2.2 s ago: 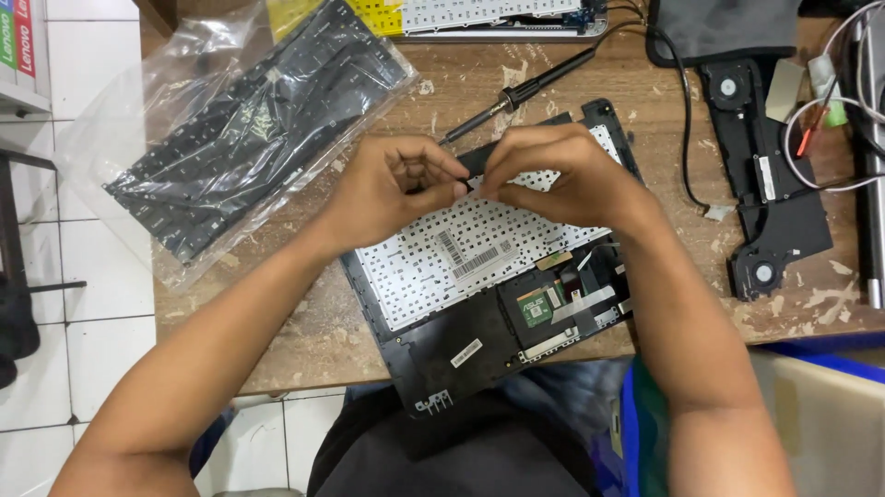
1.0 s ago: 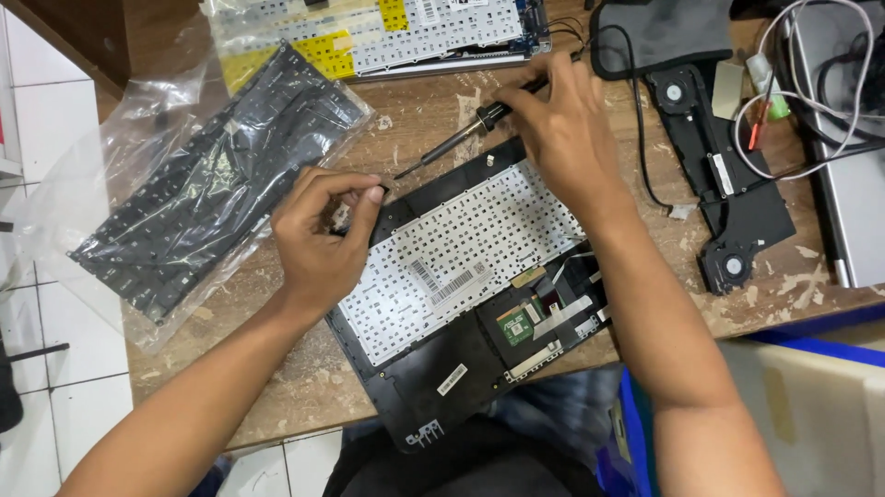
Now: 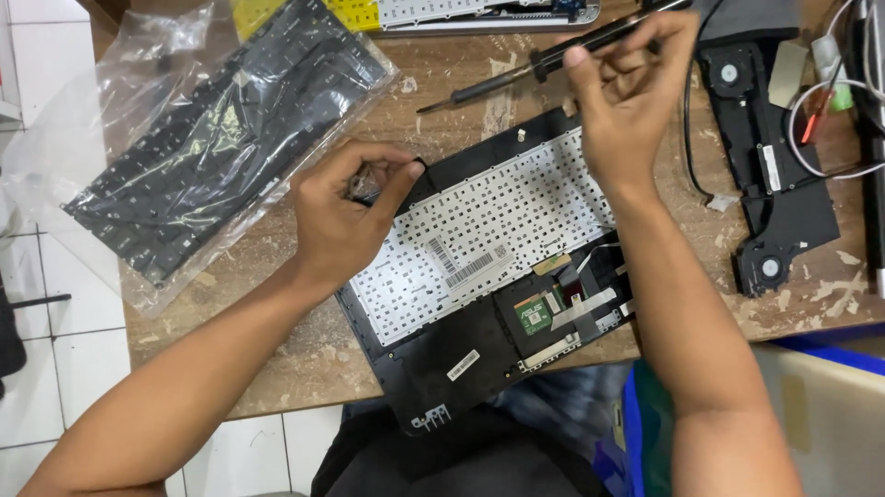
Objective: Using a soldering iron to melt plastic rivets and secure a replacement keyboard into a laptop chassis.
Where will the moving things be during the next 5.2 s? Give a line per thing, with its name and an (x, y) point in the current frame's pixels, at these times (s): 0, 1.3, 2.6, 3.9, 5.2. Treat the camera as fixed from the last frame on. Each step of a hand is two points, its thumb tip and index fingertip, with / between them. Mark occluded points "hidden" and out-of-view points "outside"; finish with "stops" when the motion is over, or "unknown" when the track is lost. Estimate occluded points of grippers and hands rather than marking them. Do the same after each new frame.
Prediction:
black soldering iron: (550, 61) (589, 113) (613, 93) (601, 104) (594, 107)
thin black plastic strip: (422, 163) (468, 155) (472, 165) stops
left hand: (416, 169)/(411, 158) (463, 162)/(469, 155) (468, 166)/(474, 153) stops
right hand: (574, 43)/(627, 41) (601, 87)/(605, 90) (635, 69)/(637, 74) (621, 76)/(624, 81) (611, 77)/(624, 81)

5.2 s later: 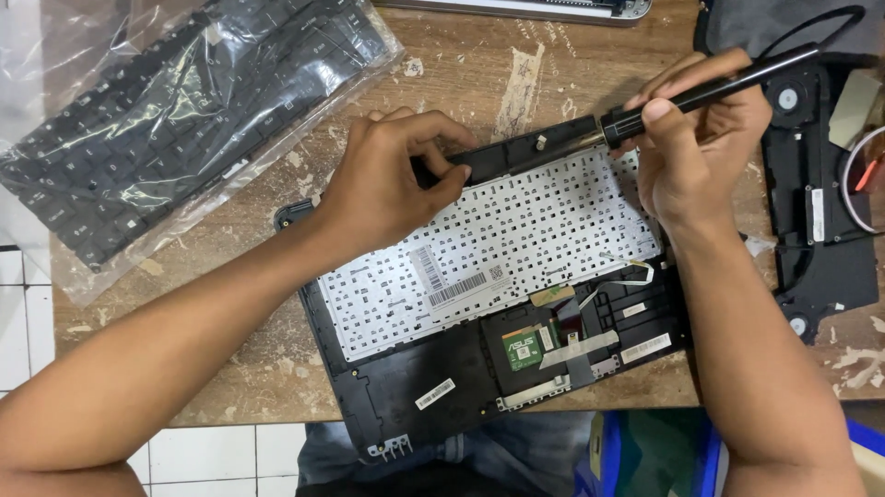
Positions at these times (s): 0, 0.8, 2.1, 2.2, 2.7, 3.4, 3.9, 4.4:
black soldering iron: (625, 126) (619, 129) (623, 141) (625, 143) (626, 144) (637, 140) (629, 141) (628, 136)
left hand: (465, 175)/(473, 154) (470, 178)/(476, 153) (467, 183)/(464, 172) stops
right hand: (651, 92)/(666, 98) (651, 92)/(660, 103) (649, 109)/(667, 116) (649, 114)/(669, 115) (653, 122)/(667, 118) (672, 114)/(684, 112) (663, 114)/(677, 111) (658, 114)/(674, 109)

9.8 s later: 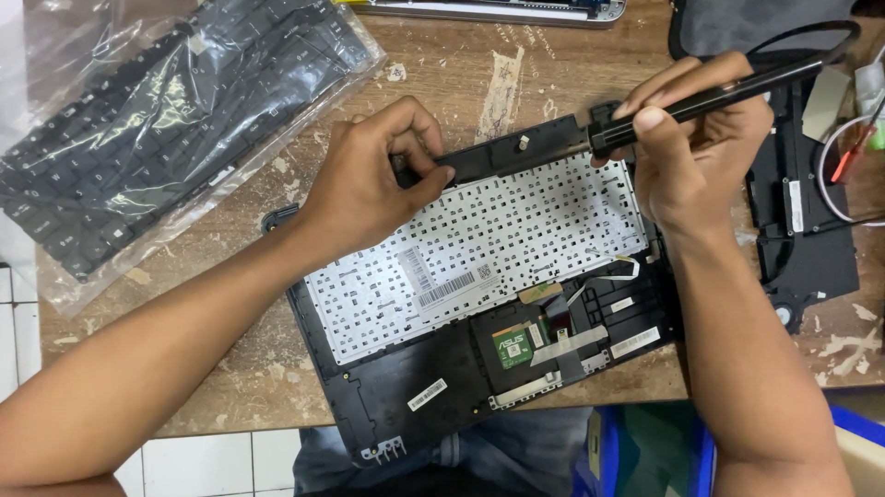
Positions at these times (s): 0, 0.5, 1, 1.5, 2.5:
black soldering iron: (613, 134) (604, 140) (606, 141) (603, 144) (601, 148)
right hand: (642, 104)/(661, 104) (633, 111)/(651, 110) (640, 113)/(655, 112) (638, 116)/(652, 116) (635, 118)/(651, 120)

